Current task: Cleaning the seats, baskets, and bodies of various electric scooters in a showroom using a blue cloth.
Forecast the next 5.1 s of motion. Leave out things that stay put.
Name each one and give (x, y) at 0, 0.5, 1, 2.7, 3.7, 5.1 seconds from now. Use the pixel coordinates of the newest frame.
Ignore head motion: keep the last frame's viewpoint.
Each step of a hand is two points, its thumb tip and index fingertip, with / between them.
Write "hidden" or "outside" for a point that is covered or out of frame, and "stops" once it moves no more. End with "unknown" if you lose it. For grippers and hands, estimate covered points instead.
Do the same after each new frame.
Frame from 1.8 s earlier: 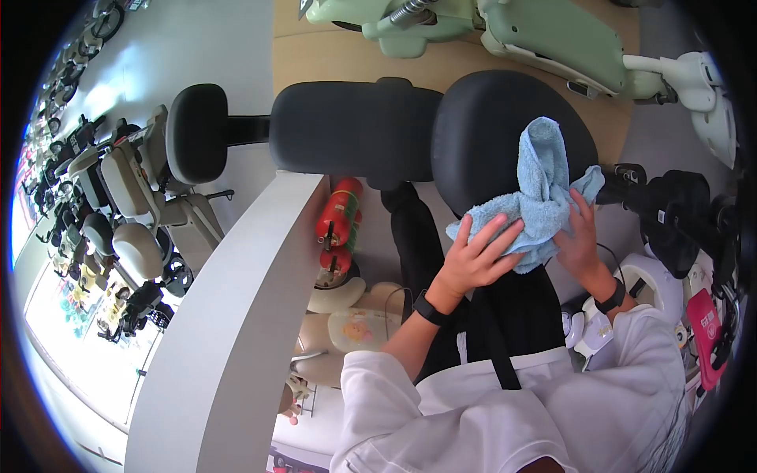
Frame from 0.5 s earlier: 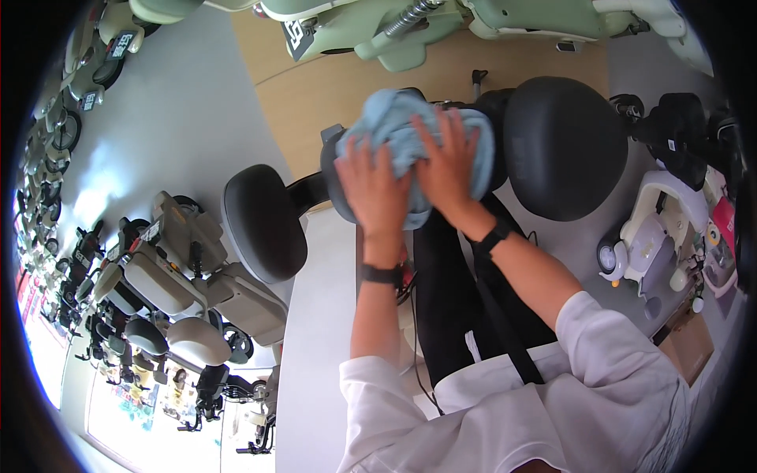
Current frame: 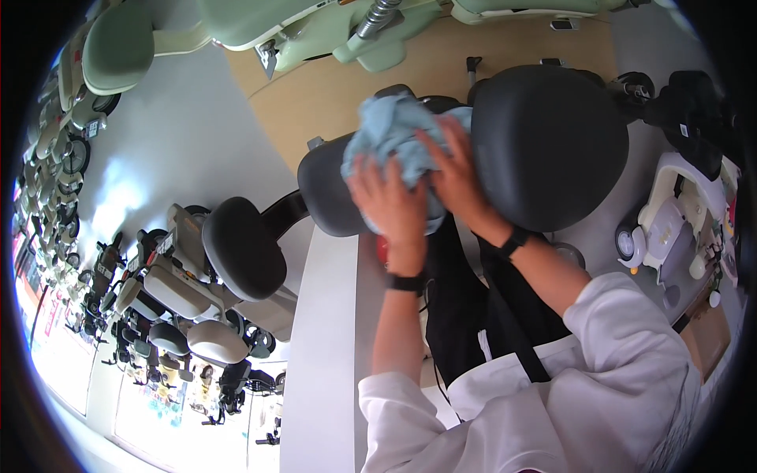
light blue cloth: (400, 144) (401, 148) (372, 201) (226, 242) (270, 255) (381, 156)
left hand: (410, 179)/(392, 159) (405, 178)/(383, 158) (378, 239)/(365, 231) (224, 274)/(225, 238) (288, 282)/(282, 264) (418, 187)/(408, 168)
right hand: (430, 164)/(418, 133) (422, 166)/(413, 134) (410, 225)/(385, 205) (236, 298)/(212, 248) (275, 310)/(240, 311) (417, 207)/(410, 173)

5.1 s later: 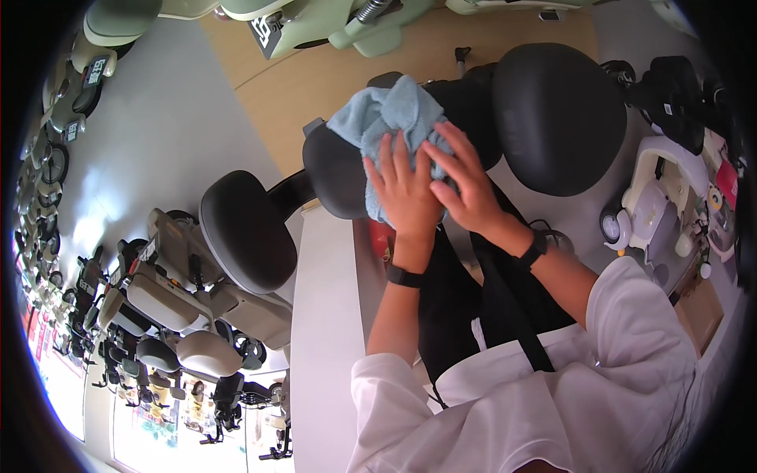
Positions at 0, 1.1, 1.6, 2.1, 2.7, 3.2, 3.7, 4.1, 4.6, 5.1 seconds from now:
light blue cloth: (394, 130) (316, 152) (436, 128) (314, 138) (408, 131) (448, 177) (510, 189) (544, 120) (572, 106) (514, 119)
left hand: (431, 163)/(422, 143) (346, 190)/(323, 165) (453, 176)/(453, 156) (328, 173)/(306, 154) (435, 163)/(427, 140) (470, 205)/(460, 188) (515, 212)/(506, 197) (546, 143)/(541, 127) (579, 129)/(579, 117) (526, 137)/(521, 123)
right hand: (435, 181)/(427, 146) (342, 201)/(336, 180) (459, 177)/(459, 160) (326, 181)/(322, 164) (441, 167)/(439, 148) (479, 212)/(477, 198) (521, 220)/(518, 209) (550, 146)/(550, 133) (582, 131)/(581, 118) (527, 137)/(523, 125)

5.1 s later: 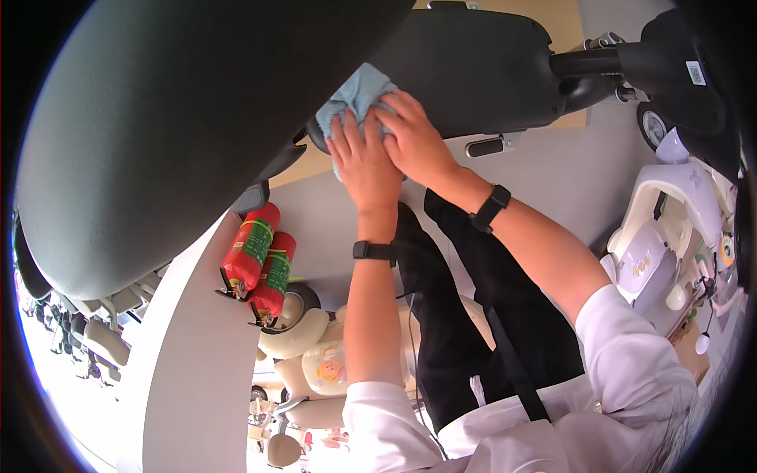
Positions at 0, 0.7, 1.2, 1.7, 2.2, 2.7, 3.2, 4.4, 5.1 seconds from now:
light blue cloth: (357, 104) (387, 110) (452, 110) (472, 149) (424, 296) (573, 442) (731, 280) hidden (721, 120)
left hand: (387, 135)/(371, 109) (406, 141)/(405, 120) (475, 156)/(474, 138) (482, 184)/(479, 173) (461, 323)/(435, 309) (535, 438)/(555, 450) (699, 306)/(727, 287) (718, 156)/(725, 136) (721, 147)/(725, 135)
right hand: (389, 133)/(376, 113) (417, 144)/(410, 116) (482, 157)/(480, 134) (488, 180)/(485, 168) (459, 328)/(447, 301) (553, 462)/(570, 448) (712, 315)/(724, 292) unknown

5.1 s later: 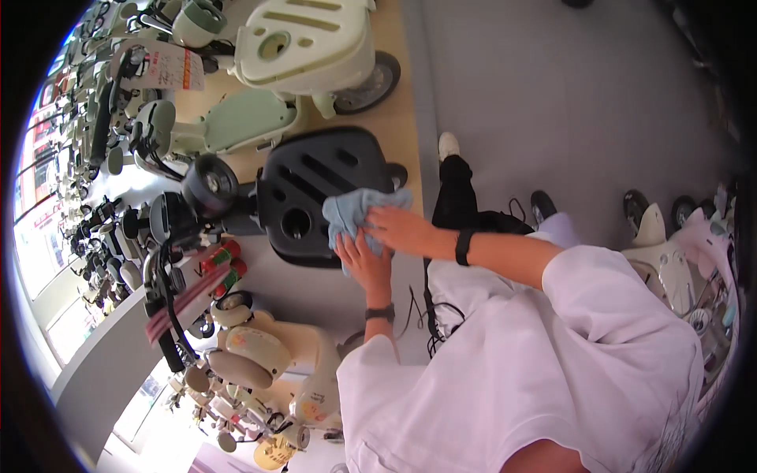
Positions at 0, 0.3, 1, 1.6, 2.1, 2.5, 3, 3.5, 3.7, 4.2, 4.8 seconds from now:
light blue cloth: (358, 215) (358, 217) (368, 184) (325, 37) (318, 27) (294, 20) (284, 12) (281, 13) (291, 11) (302, 4) (337, 29)
left hand: (386, 238)/(360, 228) (388, 240)/(361, 229) (407, 201)/(378, 194) (365, 43)/(335, 40) (355, 30)/(327, 25) (317, 24)/(297, 16) (304, 15)/(287, 8) (309, 10)/(284, 4) (324, 9)/(296, 3) (327, 0)/outside (379, 33)/(347, 24)
right hand: (383, 241)/(368, 231) (387, 238)/(369, 228) (399, 192)/(382, 194) (373, 39)/(344, 32) (355, 30)/(331, 23) (320, 19)/(302, 13) (305, 10)/(290, 4) (309, 5)/(289, 2) (319, 1)/(298, 1) outside (381, 27)/(355, 25)

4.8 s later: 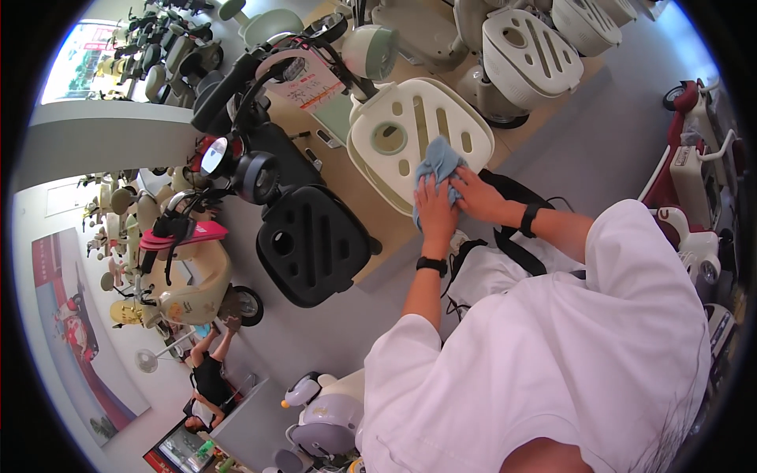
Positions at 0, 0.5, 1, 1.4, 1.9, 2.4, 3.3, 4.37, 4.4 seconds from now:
light blue cloth: (439, 168) (430, 179) (426, 187) (411, 193) (361, 157) (403, 199) (373, 28) (363, 31) (364, 28)
left hand: (454, 202)/(446, 176) (443, 214)/(439, 190) (438, 224)/(435, 199) (425, 227)/(416, 204) (372, 178)/(356, 159) (425, 232)/(407, 208) (387, 44)/(362, 33) (383, 43)/(361, 37) (384, 39)/(365, 32)
right hand: (459, 201)/(451, 178) (456, 208)/(444, 189) (451, 219)/(438, 199) (436, 224)/(420, 204) (377, 170)/(359, 158) (429, 217)/(412, 207) (384, 44)/(370, 33) (375, 45)/(367, 37) (378, 40)/(370, 34)

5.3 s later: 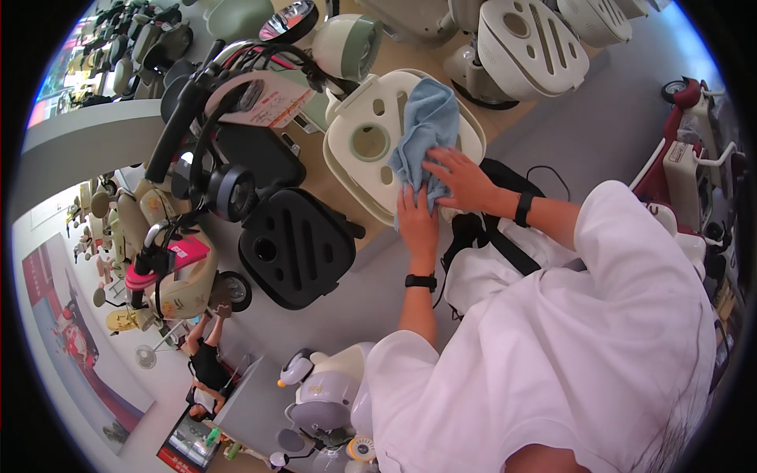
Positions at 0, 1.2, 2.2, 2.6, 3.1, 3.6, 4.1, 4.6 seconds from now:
light blue cloth: (425, 136) (436, 163) (557, 144) (592, 116) (538, 67) (496, 29) (497, 26) (525, 6)
left hand: (435, 206)/(424, 185) (435, 203)/(426, 185) (555, 178)/(551, 151) (589, 146)/(587, 117) (539, 93)/(537, 76) (499, 52)/(496, 36) (505, 46)/(499, 29) (540, 25)/(530, 7)
right hand: (438, 205)/(425, 164) (436, 190)/(434, 165) (559, 157)/(553, 139) (594, 122)/(585, 108) (544, 89)/(549, 74) (505, 53)/(511, 34) (513, 46)/(512, 28) (545, 23)/(537, 5)

